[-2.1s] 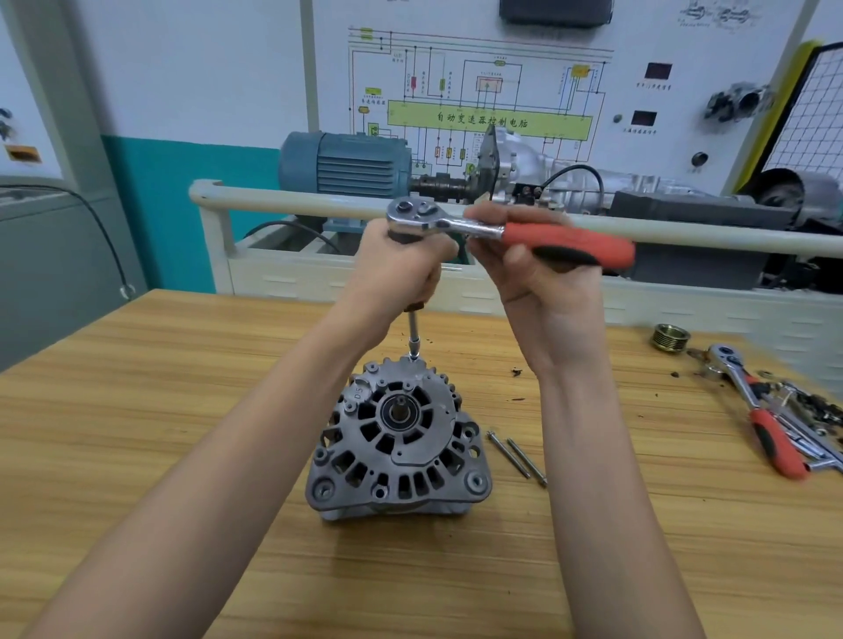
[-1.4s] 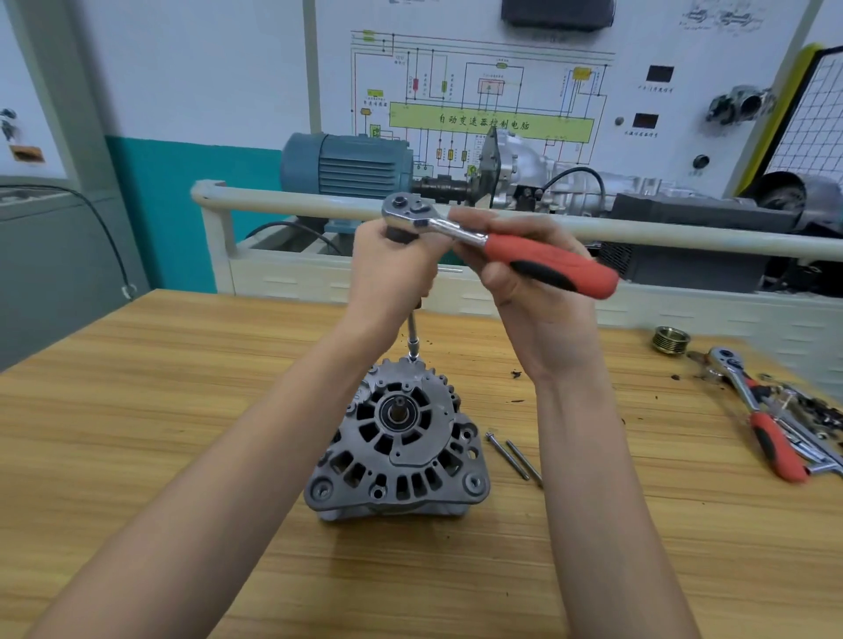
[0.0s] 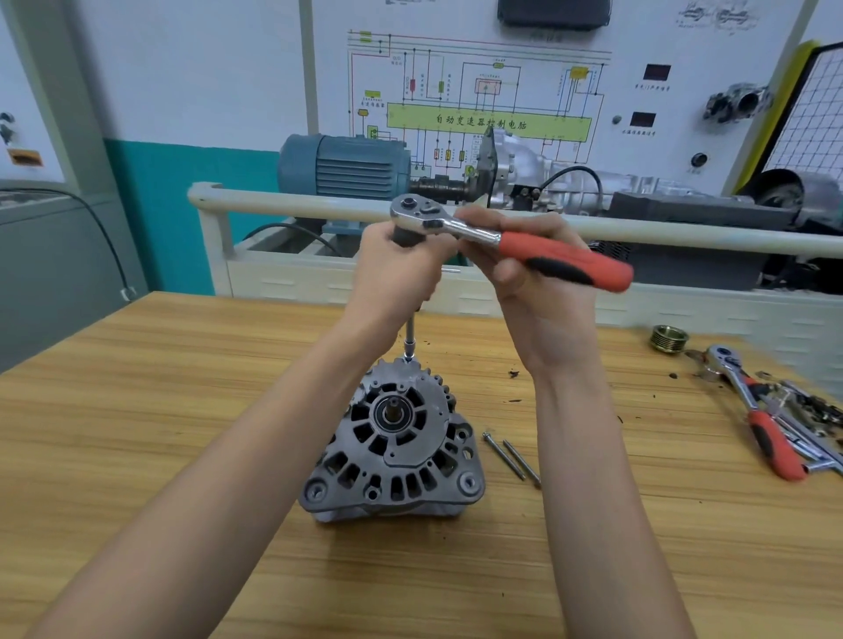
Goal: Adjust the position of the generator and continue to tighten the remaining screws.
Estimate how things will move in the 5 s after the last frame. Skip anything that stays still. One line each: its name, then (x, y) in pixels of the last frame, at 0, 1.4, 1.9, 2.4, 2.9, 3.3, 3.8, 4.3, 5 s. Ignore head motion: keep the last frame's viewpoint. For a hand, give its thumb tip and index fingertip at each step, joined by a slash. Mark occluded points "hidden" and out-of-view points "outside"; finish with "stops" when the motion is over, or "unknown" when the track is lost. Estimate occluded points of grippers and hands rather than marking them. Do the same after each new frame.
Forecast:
red-handled ratchet wrench with socket extension: (474, 233) (491, 223) (482, 234) (483, 232) (501, 225) (491, 228) (488, 222) (480, 234) (493, 227)
left hand: (449, 249)/(434, 259) (471, 278)/(444, 284) (450, 256)/(439, 264) (452, 247)/(440, 259) (474, 274)/(446, 284) (478, 294)/(446, 300) (463, 266)/(441, 275) (449, 254)/(440, 259) (471, 275)/(444, 284)
right hand: (496, 256)/(494, 221) (522, 220)/(508, 205) (506, 253)/(507, 218) (502, 258)/(503, 223) (531, 223)/(518, 206) (520, 221)/(496, 203) (513, 225)/(497, 207) (499, 262)/(499, 224) (523, 225)/(504, 213)

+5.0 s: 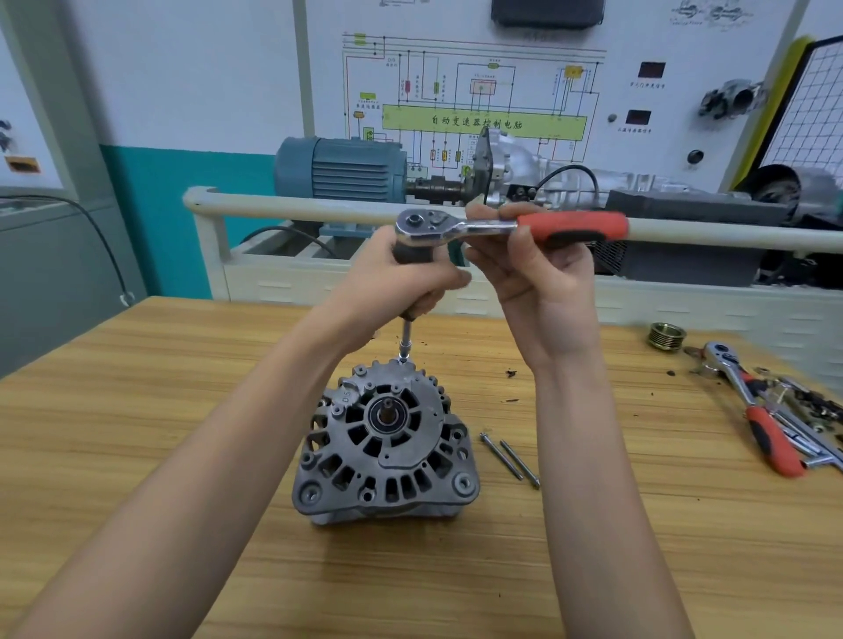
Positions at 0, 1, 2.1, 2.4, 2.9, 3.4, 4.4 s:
red-handled ratchet wrench with socket extension: (482, 227) (482, 230) (496, 230) (470, 228) (461, 232) (485, 223) (484, 222)
left hand: (462, 276)/(435, 285) (448, 256)/(440, 264) (481, 302)/(446, 307) (441, 254)/(429, 260) (436, 243)/(428, 251) (462, 270)/(437, 276) (462, 289)/(435, 286)
right hand: (511, 225)/(492, 213) (499, 244)/(499, 221) (517, 217)/(495, 203) (487, 238)/(489, 215) (473, 250)/(484, 219) (508, 221)/(497, 207) (499, 216)/(486, 212)

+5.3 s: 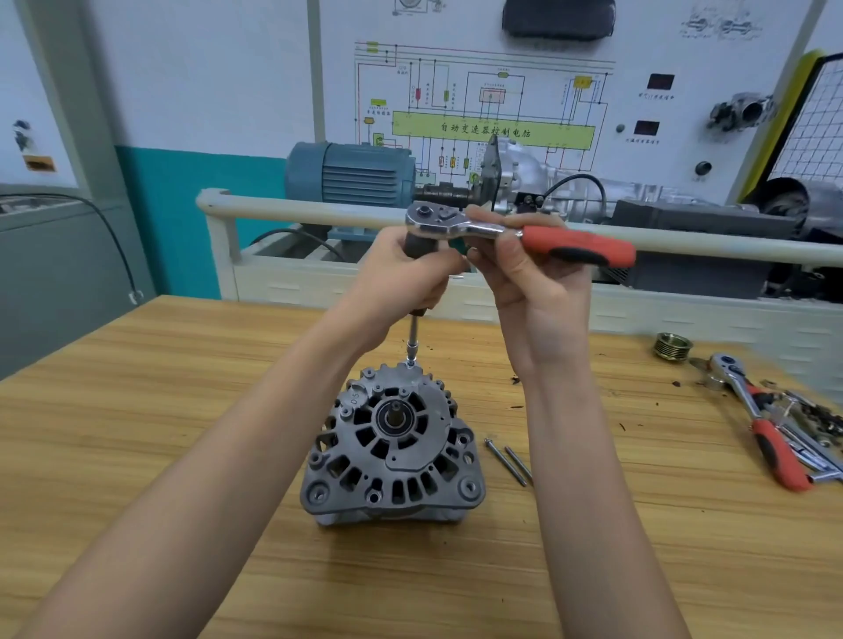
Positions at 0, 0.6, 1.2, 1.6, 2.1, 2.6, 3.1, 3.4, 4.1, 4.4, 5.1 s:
red-handled ratchet wrench with socket extension: (490, 231) (437, 216) (348, 238) (341, 230) (465, 211) (485, 218) (490, 228) (494, 235) (491, 249) (505, 238) (485, 240)
left hand: (460, 265)/(444, 271) (404, 224)/(397, 238) (321, 259)/(303, 274) (318, 249)/(297, 267) (431, 214)/(421, 238) (449, 222)/(444, 244) (457, 229)/(450, 254) (455, 237)/(455, 258) (460, 248)/(460, 259) (458, 247)/(447, 274) (459, 251)/(440, 263)
right hand: (497, 236)/(501, 224) (427, 326)/(428, 305) (411, 355)/(409, 350) (411, 357)/(406, 349) (488, 221)/(492, 192) (512, 224)/(505, 206) (520, 242)/(511, 222) (522, 251)/(514, 229) (517, 268)/(517, 239) (549, 238)/(536, 226) (508, 260)/(522, 229)

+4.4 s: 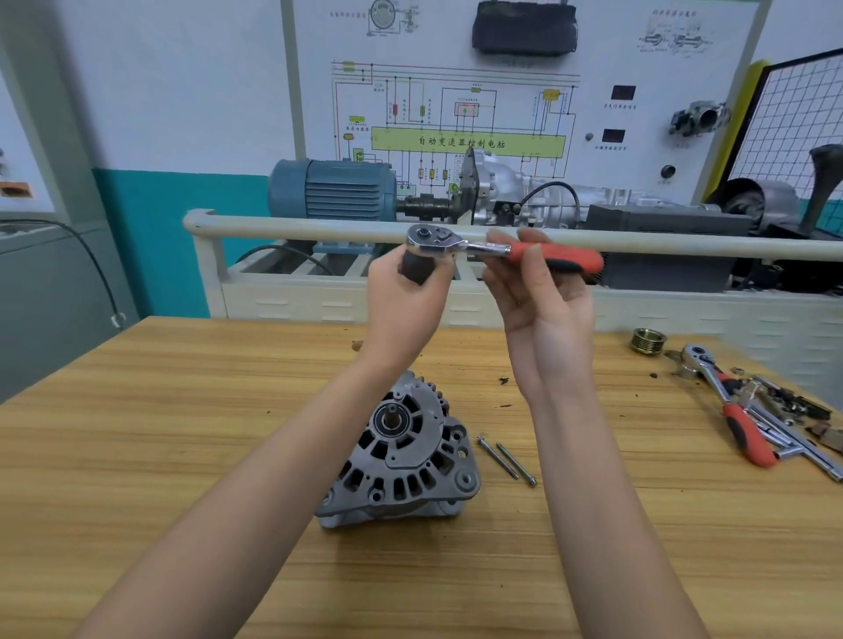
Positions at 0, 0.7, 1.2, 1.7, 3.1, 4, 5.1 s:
red-handled ratchet wrench with socket extension: (485, 248) (467, 251) (453, 256) (479, 238) (495, 247) (339, 232) (290, 271)
left hand: (442, 257)/(434, 283) (444, 261)/(427, 273) (425, 260)/(418, 270) (459, 290)/(433, 297) (479, 313)/(449, 316) (327, 262)/(310, 271) (284, 299)/(254, 318)
right hand: (524, 247)/(512, 236) (489, 268)/(499, 240) (468, 279)/(487, 247) (504, 241)/(493, 223) (523, 236)/(501, 220) (391, 370)/(397, 362) (399, 370)/(399, 355)

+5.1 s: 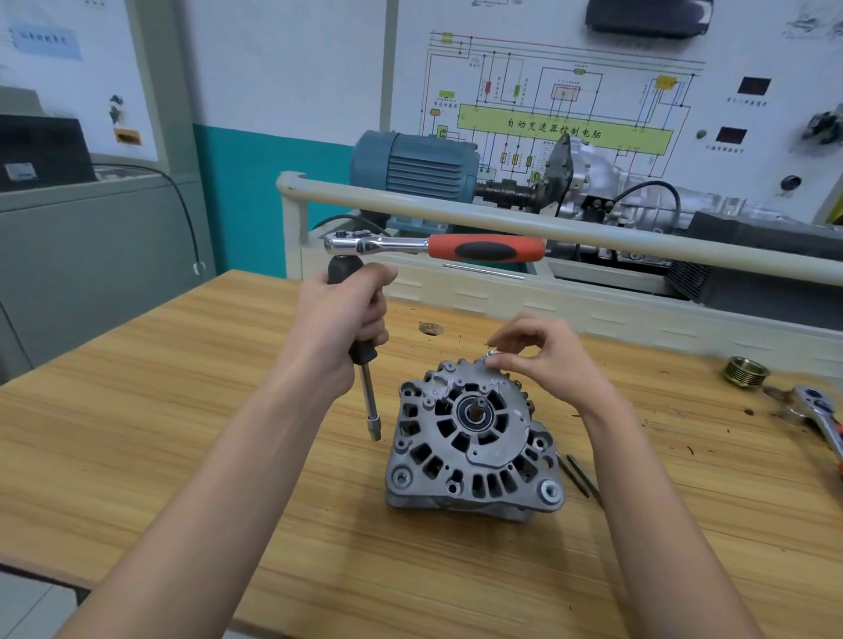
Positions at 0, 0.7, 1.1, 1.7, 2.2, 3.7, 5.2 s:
red-handled ratchet wrench with socket extension: (404, 245) (410, 243) (432, 240) (555, 196) (587, 226) (598, 230) (597, 245)
long silver generator bolt: (491, 353) (492, 356) (490, 360) (492, 357) (500, 360) (508, 361) (511, 362)
left hand: (391, 273)/(365, 288) (400, 271)/(371, 289) (417, 268)/(392, 287) (519, 200)/(507, 224) (542, 218)/(536, 243) (553, 254)/(551, 261) (544, 235)/(545, 246)
right hand: (484, 362)/(487, 346) (496, 355)/(480, 336) (488, 354)/(479, 354) (525, 317)/(526, 276) (600, 282)/(600, 243) (648, 265)/(672, 228) (618, 300)/(698, 260)

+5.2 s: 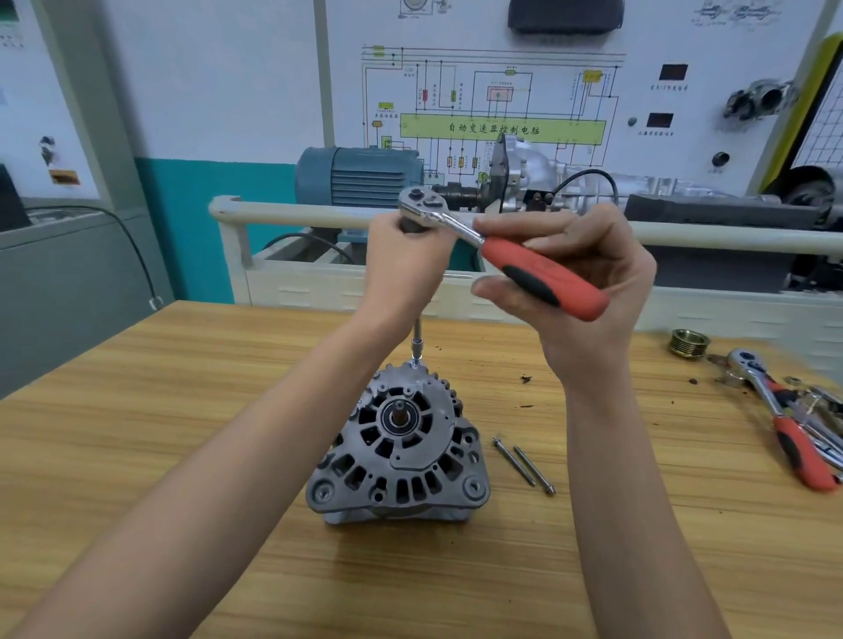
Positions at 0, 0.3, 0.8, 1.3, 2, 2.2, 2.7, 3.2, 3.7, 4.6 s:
red-handled ratchet wrench with socket extension: (470, 236) (499, 219) (460, 239) (513, 216) (511, 220) (473, 220) (509, 224) (452, 233) (459, 224) (498, 241)
left hand: (440, 232)/(432, 242) (480, 271)/(446, 279) (443, 227)/(453, 245) (486, 265)/(455, 275) (496, 287)/(454, 289) (452, 233)/(444, 241) (497, 300)/(456, 303) (460, 234)/(444, 247) (444, 243)/(435, 257) (466, 255)/(451, 270)
right hand: (478, 288)/(543, 239) (560, 222)/(525, 208) (451, 302)/(513, 230) (569, 214)/(546, 197) (560, 213)/(537, 198) (493, 260)/(530, 211) (554, 217)/(520, 198) (446, 264)/(471, 229) (459, 247)/(485, 209) (500, 252)/(519, 235)

